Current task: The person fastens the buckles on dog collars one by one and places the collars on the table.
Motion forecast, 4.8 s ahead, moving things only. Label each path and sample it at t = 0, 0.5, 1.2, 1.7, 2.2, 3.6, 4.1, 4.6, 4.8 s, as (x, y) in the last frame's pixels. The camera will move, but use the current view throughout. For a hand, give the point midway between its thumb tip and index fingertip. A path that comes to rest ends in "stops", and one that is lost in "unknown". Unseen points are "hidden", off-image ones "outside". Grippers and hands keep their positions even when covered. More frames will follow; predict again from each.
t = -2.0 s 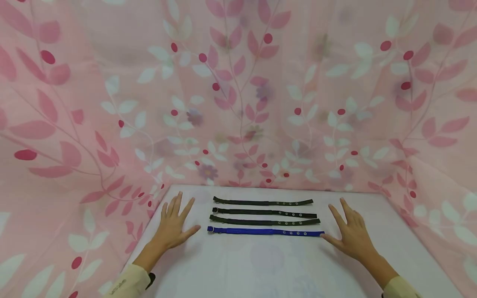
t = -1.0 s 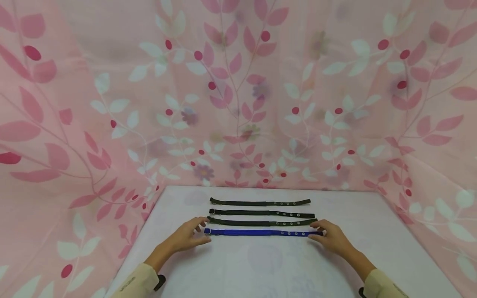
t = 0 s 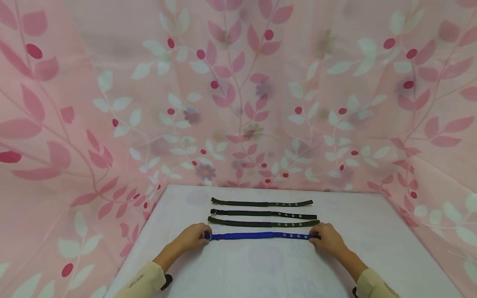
blue dog collar: (262, 235) (262, 235) (262, 237) (262, 238) (264, 239) (264, 239) (263, 243) stops
left hand: (208, 240) (208, 242) (209, 243) (207, 235) (211, 240) (213, 221) stops
right hand: (309, 241) (310, 241) (310, 242) (307, 236) (310, 226) (306, 226) (305, 223) (303, 223) (300, 228)

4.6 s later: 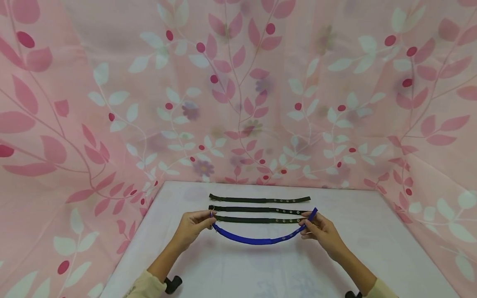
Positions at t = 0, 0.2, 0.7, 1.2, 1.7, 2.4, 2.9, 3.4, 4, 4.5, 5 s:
blue dog collar: (262, 242) (262, 242) (262, 243) (264, 240) (266, 241) (265, 251) (267, 251) (269, 250) (267, 251) (265, 248) (262, 249)
left hand: (214, 218) (215, 218) (216, 221) (218, 219) (225, 222) (224, 220) (229, 217) (233, 218) (236, 216) (241, 210) (248, 215)
right hand: (302, 220) (298, 224) (296, 230) (296, 222) (293, 220) (289, 225) (286, 225) (283, 225) (277, 223) (270, 218) (264, 222)

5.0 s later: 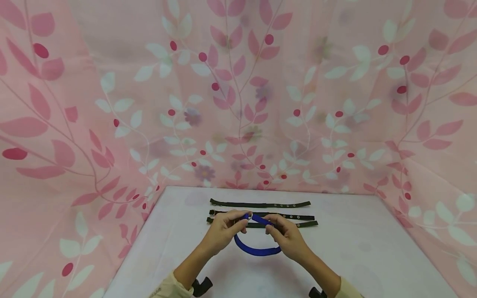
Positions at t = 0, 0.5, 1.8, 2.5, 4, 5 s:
left hand: (249, 218) (251, 221) (249, 217) (241, 208) (205, 191) (211, 201)
right hand: (264, 225) (261, 225) (251, 225) (250, 228) (255, 230) (262, 225)

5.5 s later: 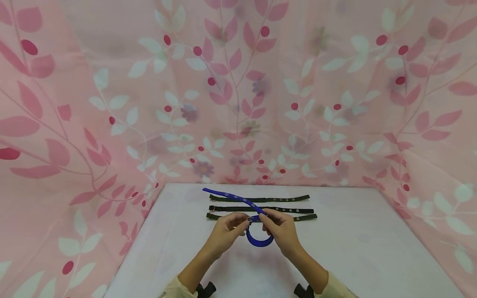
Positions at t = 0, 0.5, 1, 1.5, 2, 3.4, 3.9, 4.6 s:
blue dog collar: (261, 243) (257, 247) (254, 245) (253, 249) (253, 253) (247, 243) (244, 239) (240, 235)
left hand: (248, 221) (250, 226) (249, 228) (250, 232) (252, 239) (244, 223) (243, 220) (238, 219)
right hand: (258, 216) (253, 219) (254, 218) (256, 210) (251, 210) (263, 211) (258, 217) (255, 222)

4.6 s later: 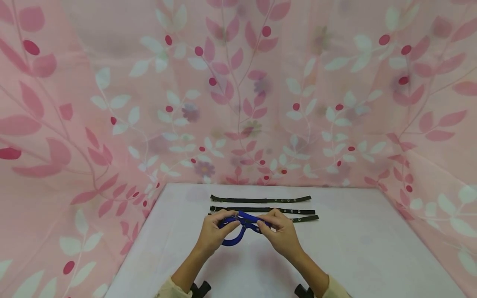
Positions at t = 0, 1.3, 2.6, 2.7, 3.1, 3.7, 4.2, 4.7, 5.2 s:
blue dog collar: (241, 236) (240, 232) (247, 252) (247, 252) (248, 248) (255, 250) (258, 251) (259, 251) (261, 254)
left hand: (239, 219) (238, 220) (243, 217) (242, 216) (239, 213) (216, 198) (211, 197) (212, 200) (214, 204)
right hand: (255, 222) (251, 222) (247, 227) (248, 227) (250, 226) (250, 228) (250, 230) (252, 231) (253, 234)

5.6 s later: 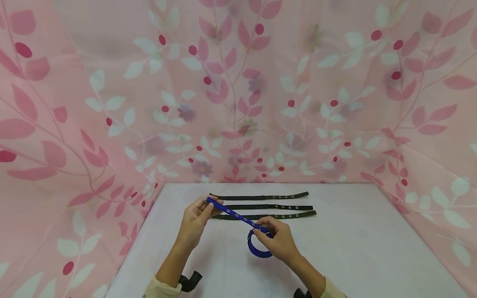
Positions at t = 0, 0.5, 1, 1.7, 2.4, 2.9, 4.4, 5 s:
blue dog collar: (262, 252) (260, 253) (260, 255) (257, 251) (251, 249) (247, 246) stops
left hand: (214, 203) (211, 205) (214, 206) (219, 207) (247, 234) (244, 228) stops
right hand: (253, 231) (251, 232) (252, 233) (254, 230) (254, 230) (252, 228) (254, 216) (249, 209)

